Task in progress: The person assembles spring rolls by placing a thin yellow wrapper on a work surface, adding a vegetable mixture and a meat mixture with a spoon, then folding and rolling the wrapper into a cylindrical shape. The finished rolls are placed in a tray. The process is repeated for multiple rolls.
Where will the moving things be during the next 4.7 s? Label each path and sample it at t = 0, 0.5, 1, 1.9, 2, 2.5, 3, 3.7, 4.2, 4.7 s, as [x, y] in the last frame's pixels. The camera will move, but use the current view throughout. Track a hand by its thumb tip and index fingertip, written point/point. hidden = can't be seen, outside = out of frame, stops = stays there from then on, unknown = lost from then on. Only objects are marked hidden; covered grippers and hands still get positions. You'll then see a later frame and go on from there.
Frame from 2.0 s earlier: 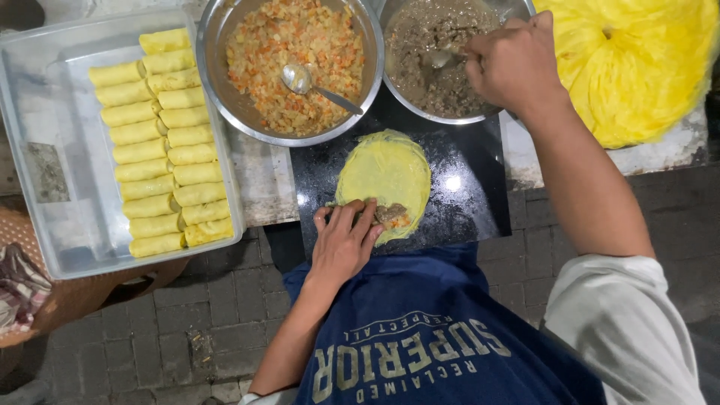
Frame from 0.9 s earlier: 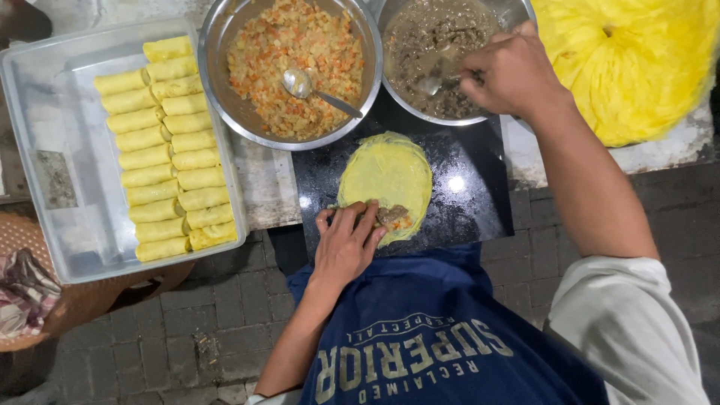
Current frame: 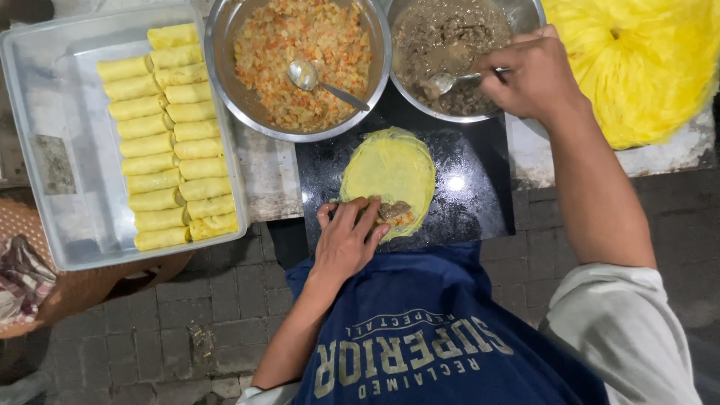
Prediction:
metal meat-filling spoon: [464, 78] [455, 157] [427, 206] [434, 205] [446, 196] [488, 76] [489, 95] [481, 91] stops
left hand: [386, 225]/[379, 201] [368, 221]/[370, 205] [401, 224]/[403, 218] [386, 218]/[387, 209] [382, 218]/[384, 206] [386, 242]/[382, 235] [384, 231]/[380, 239] [395, 235]/[385, 232] [381, 204]/[382, 202] [380, 196]/[378, 192]
right hand: [487, 74]/[476, 73] [492, 143]/[478, 152] [443, 200]/[449, 206] [457, 200]/[454, 205] [473, 192]/[467, 199] [512, 82]/[509, 72] [504, 105]/[524, 93] [400, 234]/[404, 228] [397, 204]/[399, 201] [396, 219]/[395, 211]

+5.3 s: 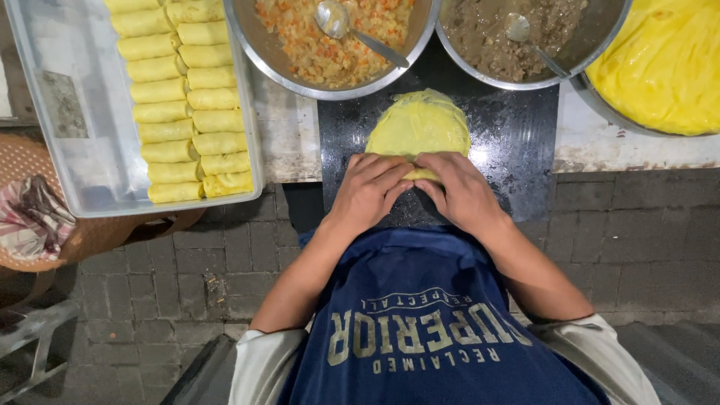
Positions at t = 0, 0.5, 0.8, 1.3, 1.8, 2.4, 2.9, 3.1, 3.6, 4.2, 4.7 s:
yellow spring roll wrapper with meat and vegetables: [419, 139] [421, 139] [420, 139] [417, 139] [416, 139] [417, 132] [417, 132] [419, 133] [419, 126] [418, 118] [419, 115]
left hand: [413, 183]/[414, 168] [410, 179]/[412, 165] [378, 191]/[372, 170] [377, 176]/[377, 172] [407, 189]/[408, 183] [412, 168]/[413, 153] [404, 172]/[391, 139] [411, 178]/[414, 155] [413, 148]/[412, 124] [405, 130]/[405, 118] [409, 134]/[410, 110]
right hand: [417, 180]/[417, 158] [424, 179]/[420, 166] [450, 187]/[458, 171] [451, 175]/[452, 171] [422, 192]/[423, 177] [423, 163]/[417, 138] [436, 176]/[454, 144] [426, 173]/[433, 150] [437, 134]/[444, 117] [433, 146]/[431, 134] [425, 133]/[427, 107]

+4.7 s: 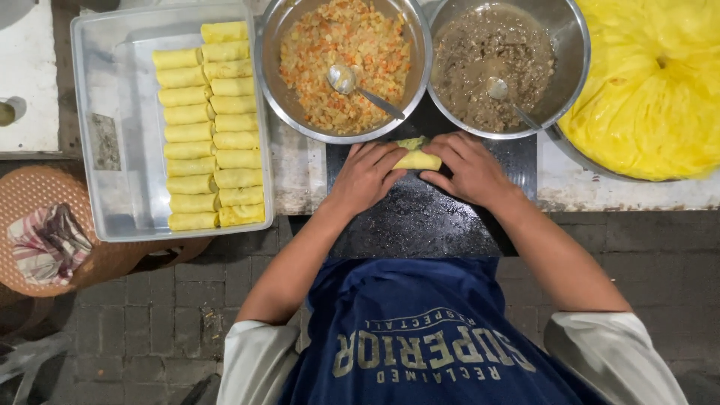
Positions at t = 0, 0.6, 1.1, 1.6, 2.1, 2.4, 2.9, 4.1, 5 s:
yellow spring roll wrapper with meat and vegetables: [415, 158] [414, 182] [415, 174] [426, 179] [241, 150] [160, 42] [197, 31] [188, 35] [168, 34]
left hand: [407, 173]/[407, 153] [399, 190]/[396, 179] [409, 187]/[408, 167] [412, 198]/[409, 181] [229, 173]/[239, 158] [155, 69]/[143, 70] [168, 43]/[185, 26] [162, 27]/[159, 34] [110, 56]/[91, 46]
right hand: [421, 173]/[423, 151] [426, 180]/[425, 168] [419, 187]/[414, 169] [422, 194]/[427, 147] [448, 225]/[454, 200] [445, 218]/[452, 195] [436, 216]/[442, 197] [442, 212]/[445, 195] [442, 214]/[445, 195]

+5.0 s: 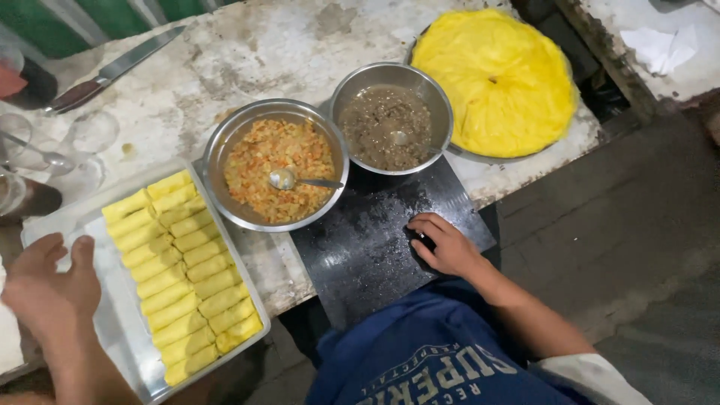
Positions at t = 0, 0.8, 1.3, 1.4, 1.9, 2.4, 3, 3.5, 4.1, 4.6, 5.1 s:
yellow spring roll wrapper: hidden hidden [498, 39] [498, 39] [493, 37] [479, 33] [494, 2] [466, 177] [439, 234] [381, 254] [377, 260]
left hand: [83, 240]/[61, 239] [371, 276]/[356, 263] [365, 272]/[349, 264] [365, 272]/[350, 264] [364, 272]/[348, 264] [365, 272]/[352, 264] [373, 271]/[364, 259] [424, 232]/[405, 177] [412, 261]/[410, 253] [350, 291]/[343, 280] [332, 292]/[322, 287]
right hand: [413, 240]/[408, 226] [530, 39]/[526, 41] [517, 21]/[514, 25] [514, 13]/[513, 18] [494, 17]/[514, 15] [481, 1]/[490, 2] outside [499, 150]/[484, 132] [448, 214]/[431, 209] [351, 241]/[340, 240] [339, 245]/[328, 242]

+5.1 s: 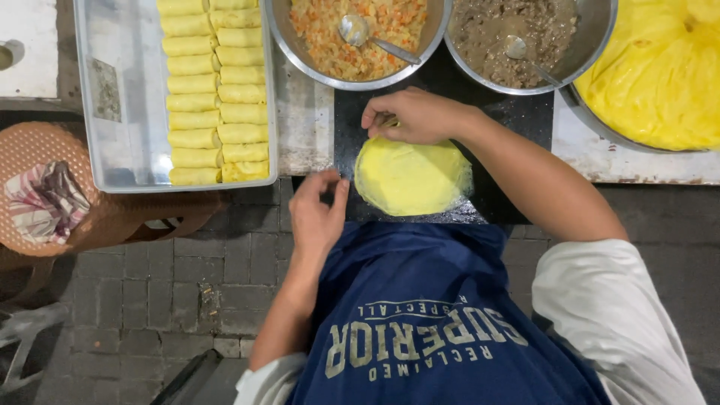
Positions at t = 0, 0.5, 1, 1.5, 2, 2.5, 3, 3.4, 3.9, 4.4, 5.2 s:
metal vegetable-filling spoon: [376, 42] [376, 42] [376, 42] [376, 42] [376, 42] [377, 42] [366, 9] [352, 23] [348, 28] [342, 43] [447, 172]
left hand: [350, 181]/[343, 171] [391, 140]/[397, 136] [394, 154]/[403, 151] [383, 133]/[386, 121] [396, 156]/[398, 144] [355, 150]/[351, 128] [343, 102]/[294, 62] [344, 83]/[277, 41] [346, 83]/[277, 37] [347, 80]/[272, 26] [390, 180]/[396, 166]
right hand: [382, 138]/[371, 130] [420, 139]/[408, 112] [442, 157]/[451, 148] [440, 119]/[450, 110] [450, 157]/[451, 146] [392, 53]/[398, 37] [371, 29]/[372, 25] [356, 51]/[364, 54] [342, 44]/[347, 49] [338, 53]/[337, 58] [465, 174]/[453, 169]

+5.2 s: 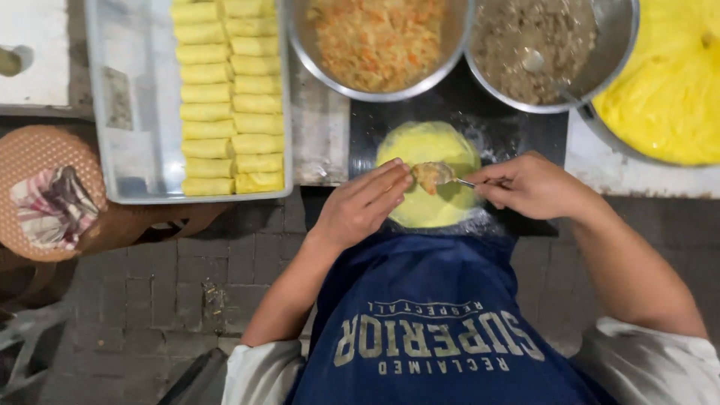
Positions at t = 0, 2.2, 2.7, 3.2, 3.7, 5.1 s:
metal vegetable-filling spoon: [460, 182] hidden [441, 56] stops
left hand: [408, 195]/[414, 182] [436, 211]/[436, 197] [434, 218]/[428, 207] [420, 216]/[418, 211] [433, 208]/[432, 196] [413, 205]/[416, 199]

